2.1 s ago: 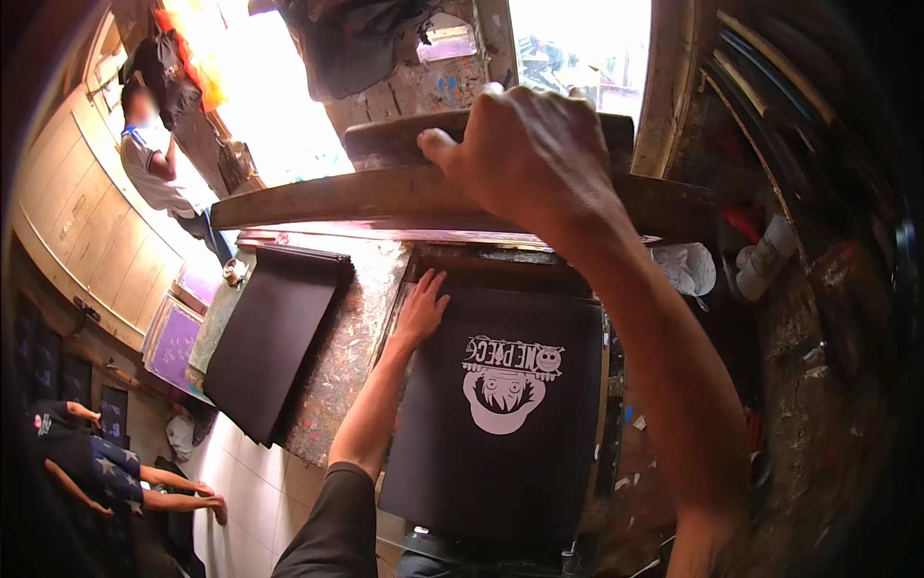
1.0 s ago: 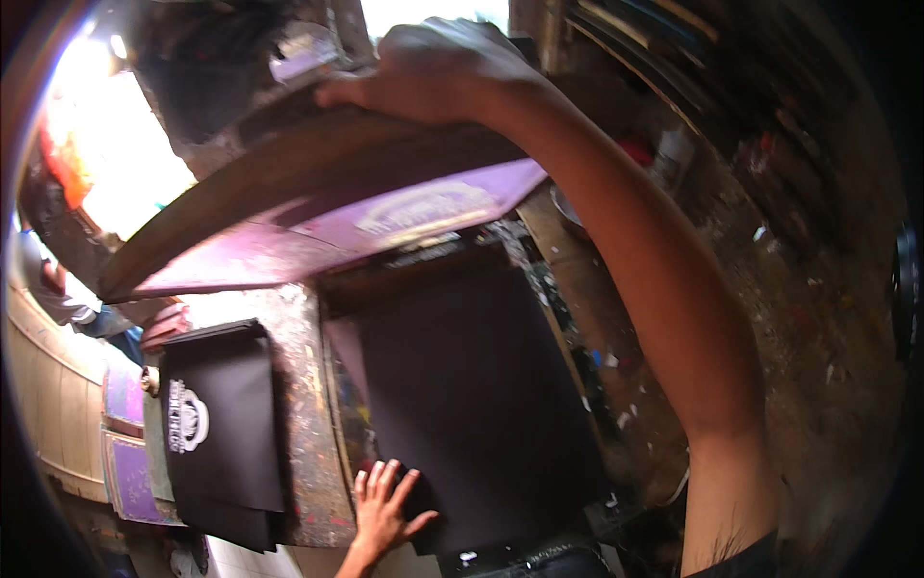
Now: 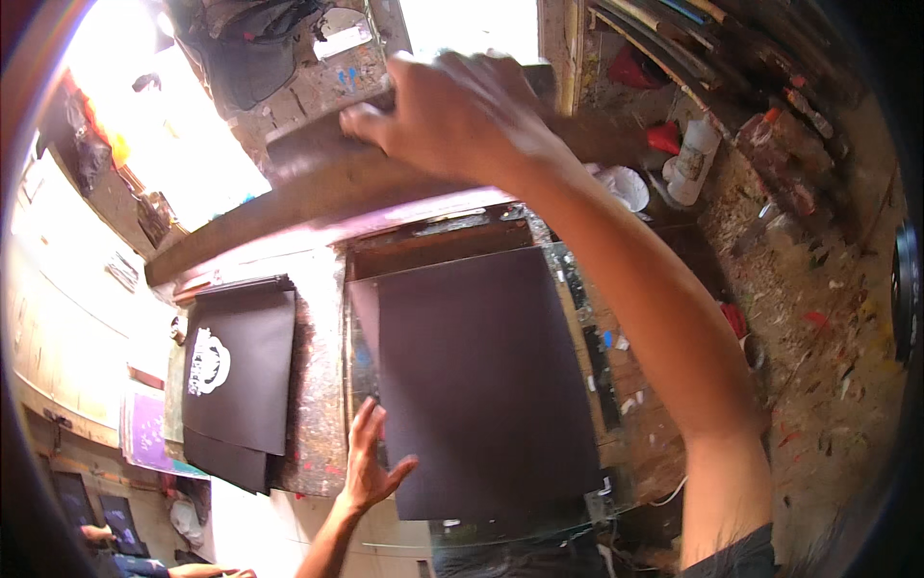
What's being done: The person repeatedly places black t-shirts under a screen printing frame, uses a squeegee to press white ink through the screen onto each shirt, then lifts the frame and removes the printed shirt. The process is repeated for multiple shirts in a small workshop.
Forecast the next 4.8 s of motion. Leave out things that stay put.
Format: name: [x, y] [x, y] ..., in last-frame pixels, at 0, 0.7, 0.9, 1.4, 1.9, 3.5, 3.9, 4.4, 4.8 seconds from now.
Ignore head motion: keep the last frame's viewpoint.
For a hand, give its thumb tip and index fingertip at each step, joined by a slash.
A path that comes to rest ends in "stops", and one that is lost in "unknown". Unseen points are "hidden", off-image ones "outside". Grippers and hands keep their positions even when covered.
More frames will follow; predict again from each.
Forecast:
wooden screen printing frame: [390, 210] [447, 337] [443, 338] [439, 339] [442, 343] [454, 343] [464, 337] [436, 275] [372, 191]
wooden squeegee: [404, 116] [520, 404] [498, 328] [500, 340] [520, 411] [509, 392] [514, 414] [475, 209] [411, 74]
left hand: [416, 458]/[387, 410] [427, 457]/[422, 462] [424, 461]/[420, 466] [433, 463]/[421, 483] [433, 463]/[426, 483] [396, 535]/[372, 487] [409, 467]/[392, 442] [262, 316]/[239, 320] [427, 360]/[420, 342]
right hand: [357, 129]/[411, 104] [538, 406]/[526, 395] [514, 327]/[501, 327] [510, 347]/[515, 326] [510, 424]/[535, 401] [517, 385]/[515, 384] [514, 425]/[516, 408] [448, 235]/[509, 198] [431, 97]/[411, 82]

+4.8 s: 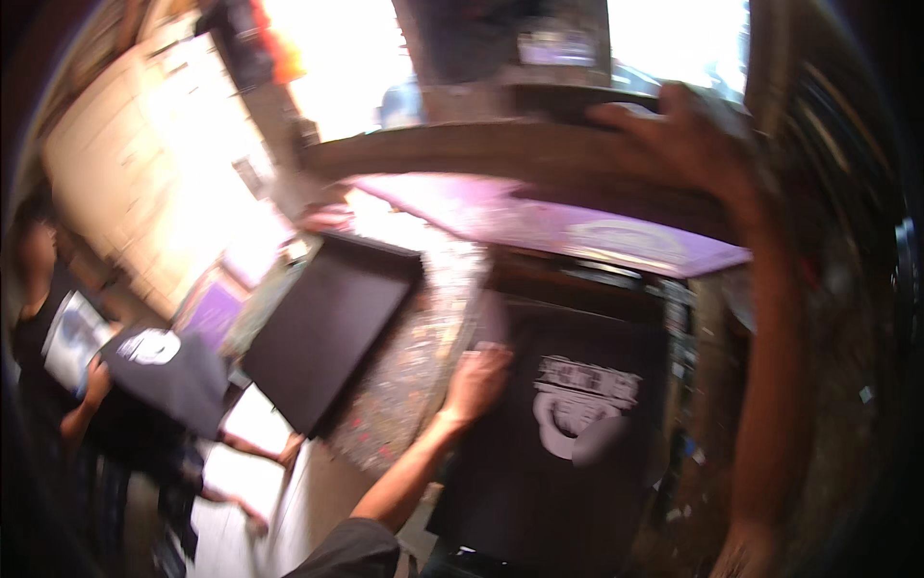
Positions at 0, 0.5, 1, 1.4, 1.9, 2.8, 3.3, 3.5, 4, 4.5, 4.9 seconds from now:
wooden screen printing frame: [527, 195] [548, 186] [565, 189] [527, 217] [511, 284] [543, 212] [547, 202] [540, 200] [536, 189] stops
wooden squeegee: [621, 108] [634, 94] [633, 100] [622, 154] [598, 237] [615, 148] [610, 117] [609, 111] [600, 104] [604, 105] [608, 101]
black fabric piece: [556, 433] [321, 322] [296, 303] stops
bunch of black fabric pieces: hidden hidden hidden [361, 307] [330, 344] [384, 337] [504, 413] [511, 412] [514, 405] [437, 374] [455, 385]
left hand: [508, 374]/[509, 355] [248, 353]/[245, 350] [368, 327]/[351, 320] [360, 332]/[352, 336] [355, 330]/[354, 316] [434, 371]/[442, 359] [569, 429]/[569, 418] [429, 411]/[396, 397] [441, 414]/[418, 406] [373, 323]/[377, 317] [407, 347]/[419, 329]
right hand: [634, 143]/[618, 116] [640, 93]/[678, 88] [636, 104]/[674, 98] [618, 158]/[674, 158] [619, 254]/[663, 248] [643, 160]/[681, 126] [643, 137]/[650, 108] [660, 125]/[643, 109] [606, 103]/[657, 111] [597, 111]/[654, 102] [598, 100]/[657, 101]

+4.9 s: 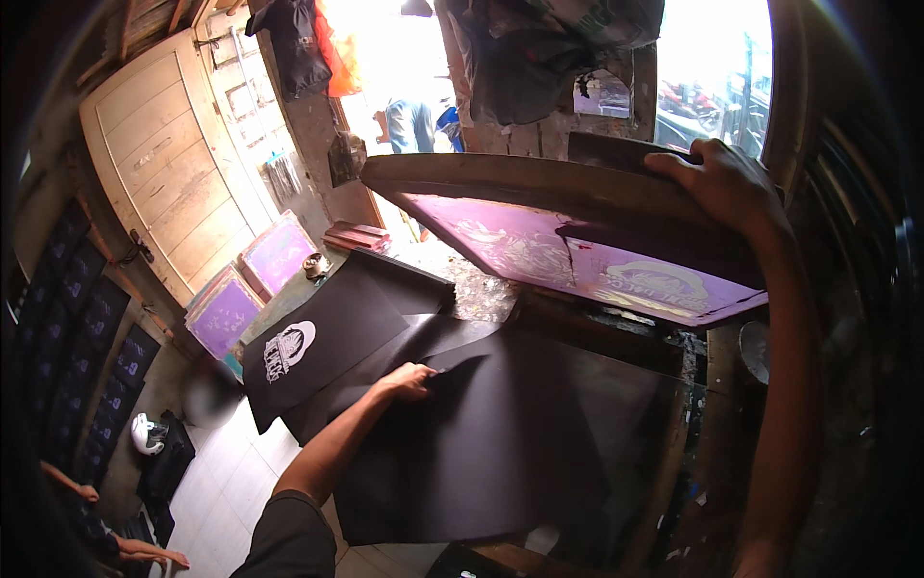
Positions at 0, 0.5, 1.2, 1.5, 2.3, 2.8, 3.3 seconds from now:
bunch of black fabric pieces: [469, 433] [478, 430] [457, 428] [458, 409] [458, 410] [469, 414] [555, 431]
left hand: [423, 392]/[437, 374] [423, 378]/[421, 370] [386, 386]/[385, 376] [399, 345]/[400, 342] [460, 352]/[459, 345] [429, 351]/[434, 360] [545, 393]/[556, 385]
right hand: [648, 163]/[697, 163] [656, 167]/[703, 164] [646, 165]/[694, 167] [660, 164]/[704, 158] [665, 174]/[706, 170] [646, 173]/[692, 177] [661, 164]/[701, 164]

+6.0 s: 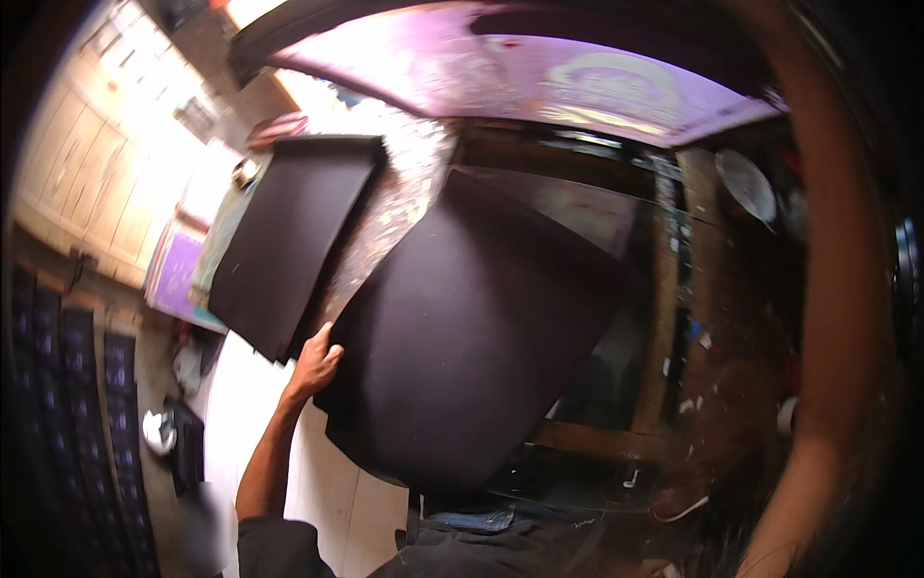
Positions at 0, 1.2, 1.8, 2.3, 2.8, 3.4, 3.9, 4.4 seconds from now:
wooden screen printing frame: [520, 65] [485, 70] [505, 61] [496, 61] [487, 61] [514, 59] [496, 63] [512, 111]
wooden squeegee: hidden hidden hidden hidden hidden hidden outside [602, 30]
bunch of black fabric pieces: [462, 332] [510, 329] [524, 319] [544, 333] [566, 322] [573, 320] [562, 321] [558, 416]
left hand: [329, 353]/[326, 331] [386, 330]/[380, 310] [407, 300]/[398, 274] [409, 343]/[405, 309] [437, 341]/[431, 304] [437, 329]/[443, 292] [473, 377]/[461, 327] [474, 362]/[429, 293]

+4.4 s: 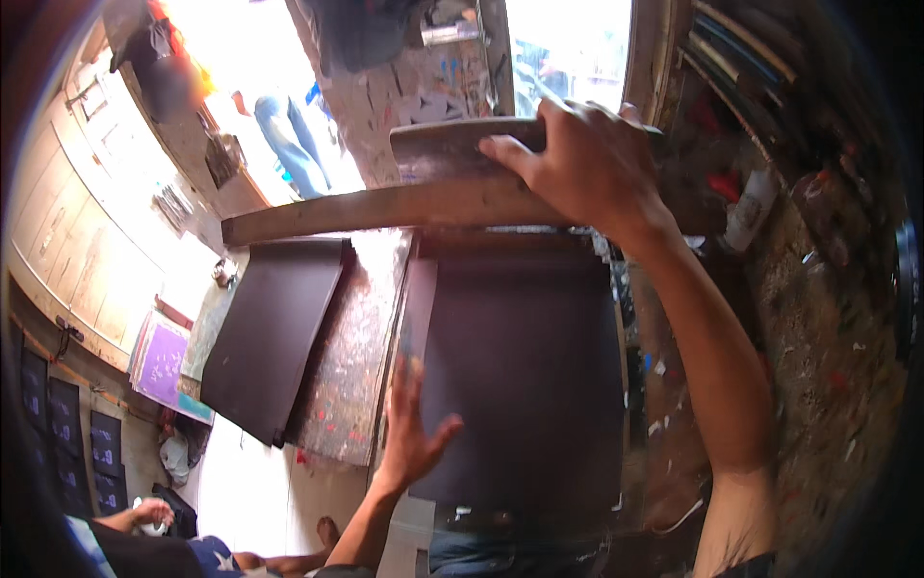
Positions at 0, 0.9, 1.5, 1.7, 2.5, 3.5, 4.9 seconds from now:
wooden screen printing frame: [469, 210] [503, 322] [503, 322] [503, 322] [499, 288] [481, 130] [497, 317]
wooden squeegee: [520, 144] [548, 405] [544, 261] [547, 331] [553, 357] [536, 53] [565, 375]
black fabric piece: hidden [534, 452] [534, 452] [534, 452] [534, 452] [340, 345] hidden
left hand: [457, 418]/[415, 365] [501, 398]/[487, 388] [511, 269]/[497, 253] [508, 341]/[491, 325] [427, 389]/[386, 362] [199, 326]/[185, 321] [416, 420]/[398, 448]
right hand: [494, 152]/[553, 133] [605, 412]/[614, 397] [587, 277]/[595, 260] [604, 344]/[606, 329] [559, 367]/[612, 340] [540, 56]/[598, 49] [581, 385]/[579, 370]

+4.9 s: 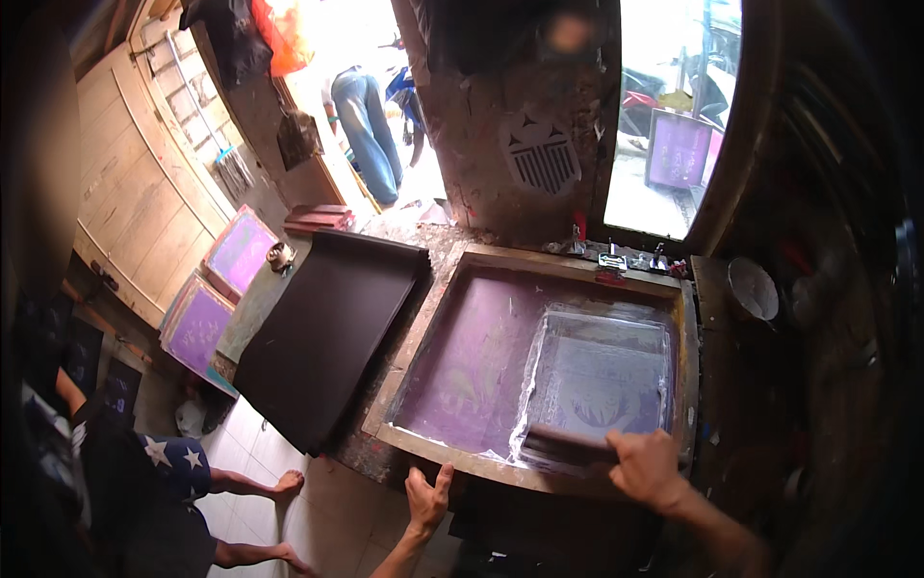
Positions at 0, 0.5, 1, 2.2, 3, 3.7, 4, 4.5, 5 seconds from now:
wooden screen printing frame: [541, 368] [544, 376] [549, 371] [565, 194] [581, 178] [546, 362] [548, 370] [541, 368] [541, 379]
wooden squeegee: [599, 448] [608, 319] [580, 473] [656, 123] [631, 93] [590, 432] [583, 462] [597, 391] [609, 326]
bunch of black fabric pieces: [549, 535] [549, 535] [549, 535] [549, 535] [589, 425] [557, 523] stops
black fabric piece: [549, 535] [549, 535] [549, 535] [470, 401] [331, 357] stops
left hand: [447, 463]/[423, 484] [434, 464]/[427, 475] [423, 451]/[427, 462] [313, 317]/[308, 315] [500, 509]/[502, 457] [451, 448]/[438, 462] [456, 469]/[439, 478] [452, 463]/[444, 475] [443, 469]/[435, 481]
right hand: [612, 460]/[613, 446] [605, 335]/[614, 318] [586, 482]/[590, 467] [645, 123]/[687, 114] [644, 90]/[659, 71] [590, 437]/[604, 420] [599, 465]/[595, 453] [598, 400]/[609, 379] [606, 338]/[621, 327]

